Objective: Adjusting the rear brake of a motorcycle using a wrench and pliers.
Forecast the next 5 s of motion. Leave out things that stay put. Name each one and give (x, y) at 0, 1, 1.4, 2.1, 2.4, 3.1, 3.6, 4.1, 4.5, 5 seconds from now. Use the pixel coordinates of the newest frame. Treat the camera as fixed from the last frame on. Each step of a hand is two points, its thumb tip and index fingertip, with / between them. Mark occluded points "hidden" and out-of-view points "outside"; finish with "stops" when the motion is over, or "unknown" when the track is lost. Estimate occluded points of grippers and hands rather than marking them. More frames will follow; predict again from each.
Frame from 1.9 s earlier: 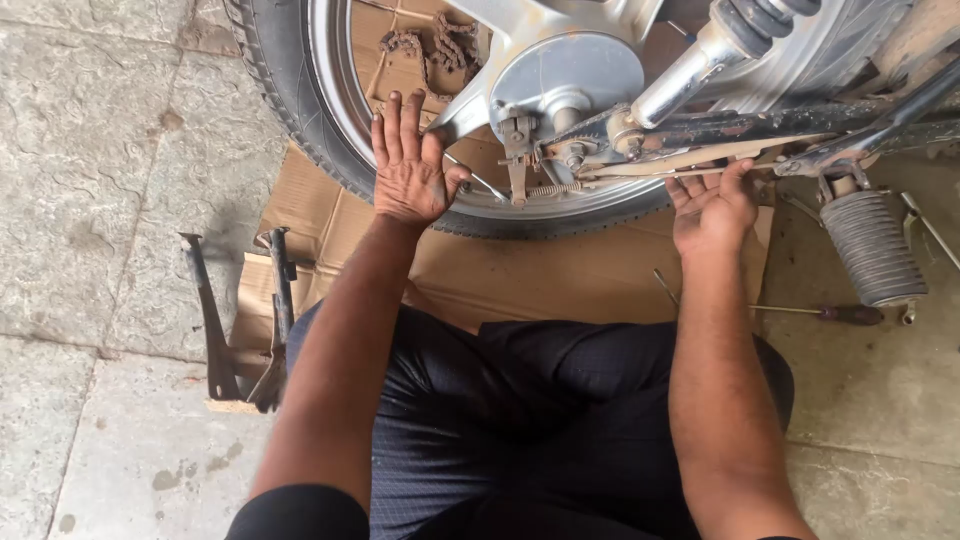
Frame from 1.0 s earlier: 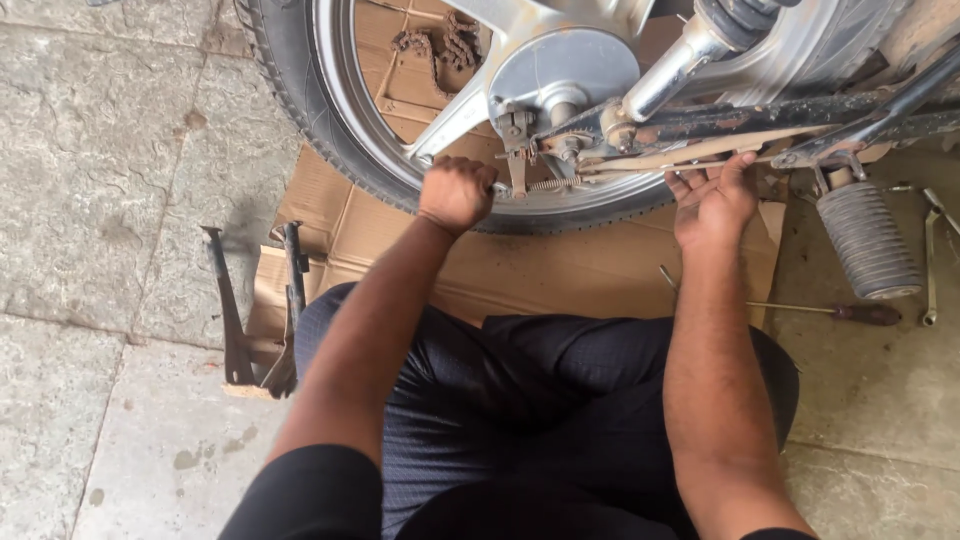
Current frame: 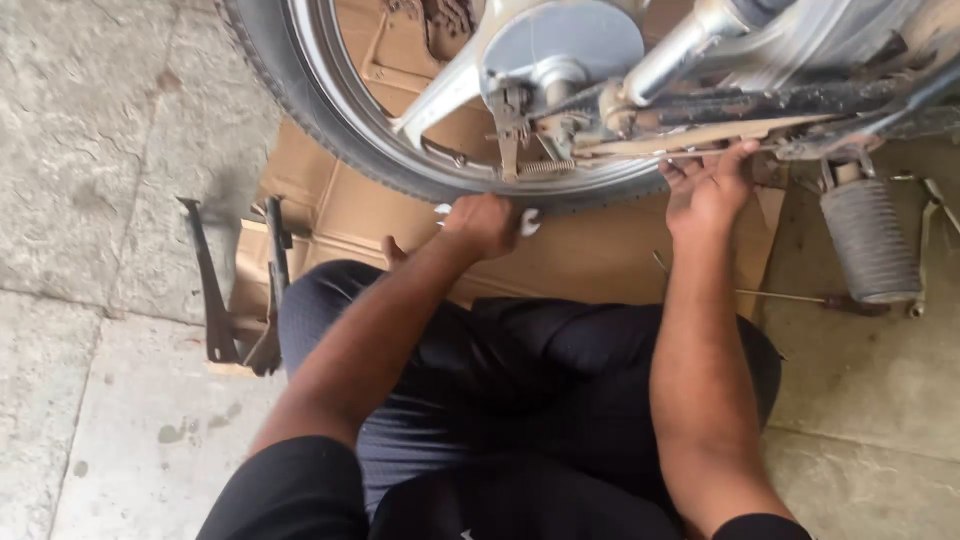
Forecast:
silver open-ended wrench: (489, 219) (487, 206) (493, 206) (493, 206) (479, 234) (441, 143) (437, 142) (405, 155) (461, 220) (452, 214)
left hand: (507, 227)/(502, 223) (493, 218)/(477, 180) (498, 207)/(485, 170) (498, 206)/(503, 196) (487, 205)/(477, 190) (396, 77)/(392, 51) (443, 134)/(422, 124) (421, 151)/(423, 160) (476, 217)/(469, 213) (463, 207)/(467, 207)
right hand: (752, 152)/(721, 130) (751, 155)/(714, 130) (752, 154)/(714, 134) (747, 151)/(713, 133) (748, 154)/(713, 136) (745, 154)/(704, 134) (741, 157)/(694, 140) (741, 156)/(697, 137) stops

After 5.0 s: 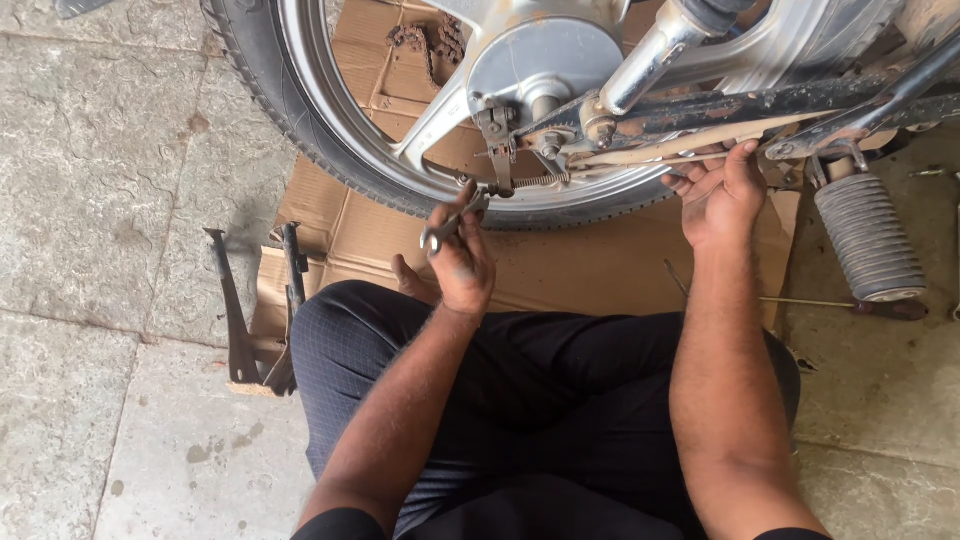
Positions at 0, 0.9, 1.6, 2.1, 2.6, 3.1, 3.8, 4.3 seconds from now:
silver open-ended wrench: (456, 219) (456, 179) (457, 177) (444, 181) (479, 213) (490, 216) (500, 237) (450, 174)
left hand: (466, 212)/(471, 212) (455, 168)/(417, 154) (431, 139)/(409, 116) (452, 185)/(419, 157) (474, 234)/(480, 179) (502, 218)/(483, 182) (522, 275)/(505, 245) (423, 155)/(419, 141)

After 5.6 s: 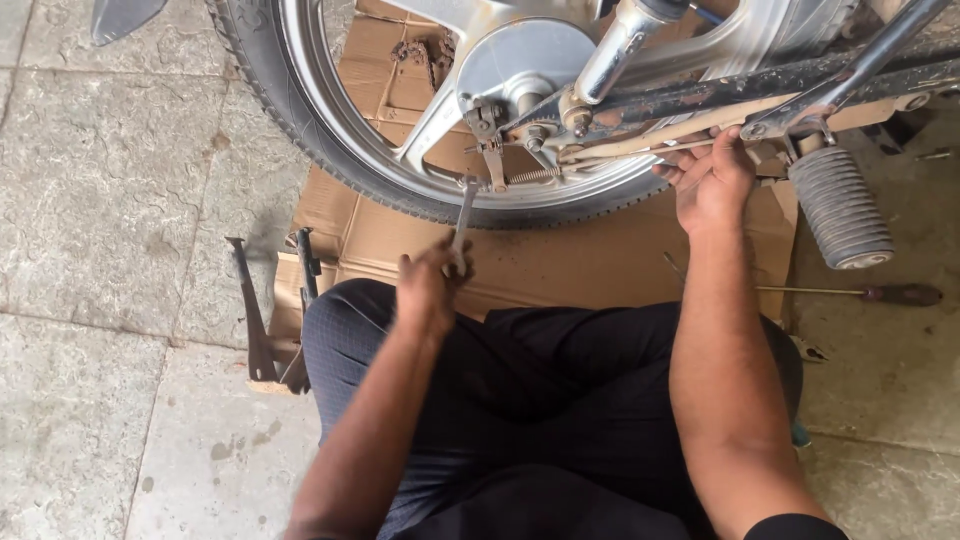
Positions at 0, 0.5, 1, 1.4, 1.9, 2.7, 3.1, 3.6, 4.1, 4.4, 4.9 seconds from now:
silver open-ended wrench: (462, 225) (473, 231) (494, 215) (494, 213) (495, 212) (492, 212) (491, 222) (468, 188) (447, 164) (443, 210) (515, 222)
left hand: (452, 251)/(461, 237) (495, 256)/(486, 219) (501, 227)/(480, 187) (496, 212)/(476, 177) (498, 213)/(479, 178) (496, 207)/(504, 208) (512, 233)/(499, 206) (457, 189)/(452, 166) (391, 93)/(393, 100) (448, 219)/(430, 206) (510, 236)/(511, 220)

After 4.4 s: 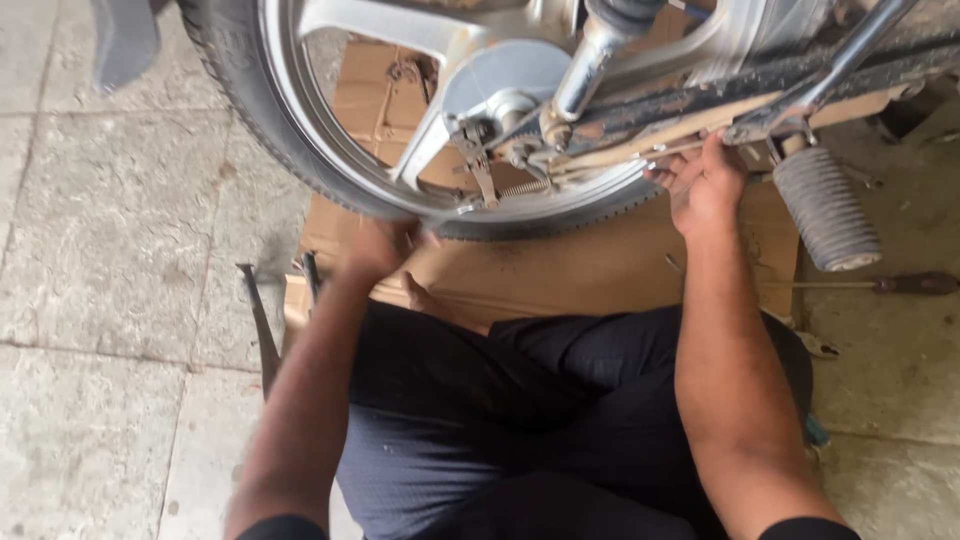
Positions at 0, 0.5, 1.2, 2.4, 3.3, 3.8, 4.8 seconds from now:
silver open-ended wrench: (435, 222) (507, 231) (482, 248) (489, 221) (485, 220) (483, 215) (499, 220)
thin brake rod with spring: (622, 166) (610, 163) (597, 162) (585, 162) (579, 162) (581, 161) (540, 175)
left hand: (439, 230)/(423, 219) (502, 244)/(504, 228) (495, 245)/(495, 226) (493, 212)/(464, 186) (489, 211)/(467, 179) (487, 216)/(465, 174) (495, 214)/(488, 189)
right hand: (724, 132)/(686, 123) (725, 127)/(690, 122) (719, 131)/(682, 125) (716, 132)/(686, 133) (716, 132)/(685, 131) (716, 132)/(681, 124) (529, 234)/(514, 265)

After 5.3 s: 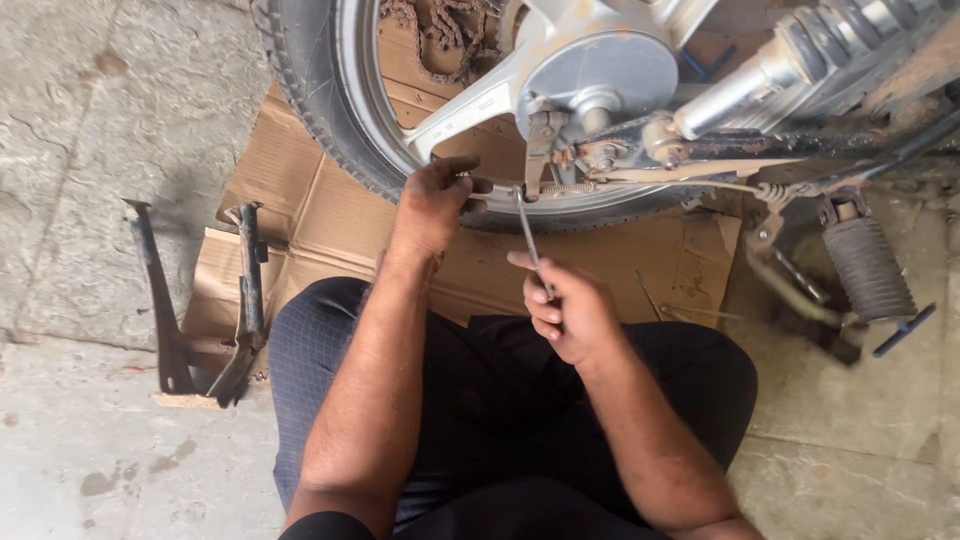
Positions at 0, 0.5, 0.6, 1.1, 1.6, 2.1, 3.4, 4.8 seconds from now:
silver open-ended wrench: (531, 245) (517, 231) (514, 247) (483, 261) (510, 228) (520, 253) (452, 150) (479, 229)
thin brake rod with spring: (667, 183) (667, 183) (667, 183) (617, 228) (639, 228) (650, 236) (628, 239) (649, 252)
chrome brake pedal with bracket: (802, 297) (802, 297) (802, 297) (745, 338) (733, 346) (737, 362) (754, 388) (768, 405)
left hand: (468, 180)/(476, 161) (510, 209)/(515, 190) (511, 210)/(517, 194) (507, 240)/(493, 187) (488, 241)/(517, 220) (533, 219)/(520, 210) (437, 13)/(420, 23) (480, 239)/(475, 189)
right hand: (546, 262)/(515, 260) (530, 225)/(511, 226) (531, 236)/(510, 239) (622, 244)/(643, 248) (684, 320)/(725, 312) (685, 338)/(707, 349) (673, 339)/(677, 342) (684, 337)/(686, 334)

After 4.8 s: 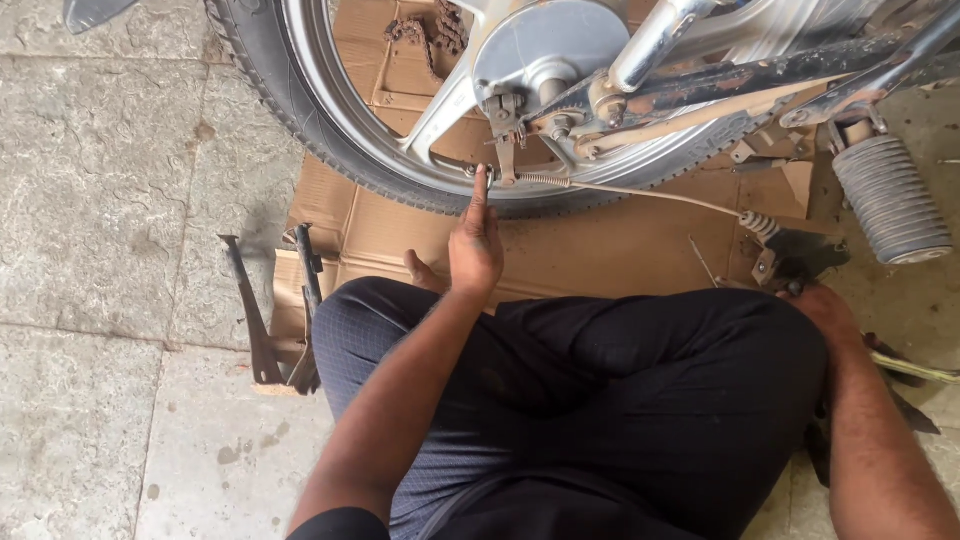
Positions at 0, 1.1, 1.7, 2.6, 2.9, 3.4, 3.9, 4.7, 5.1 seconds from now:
silver open-ended wrench: (489, 202) (481, 197) (466, 195) (484, 190) (479, 192) (471, 201) (483, 193) stops
thin brake rod with spring: (638, 192) (643, 183) (633, 169) (613, 172) (606, 180) stops
chrome brake pedal with bracket: (885, 361) (883, 368) (901, 348) (849, 316) stops
left hand: (493, 211)/(478, 166) (477, 165)/(498, 168) (475, 207)/(461, 166) (490, 194)/(475, 161) (489, 194)/(475, 162) (472, 210)/(468, 180) (487, 206)/(474, 166) (474, 196)/(470, 152) (482, 194)/(476, 150)
right hand: (774, 293)/(781, 290) (776, 281)/(772, 299) (782, 259)/(805, 262) (564, 178)/(583, 183) (549, 201)/(557, 179) (563, 194)/(573, 185) (555, 189)/(571, 183) stops

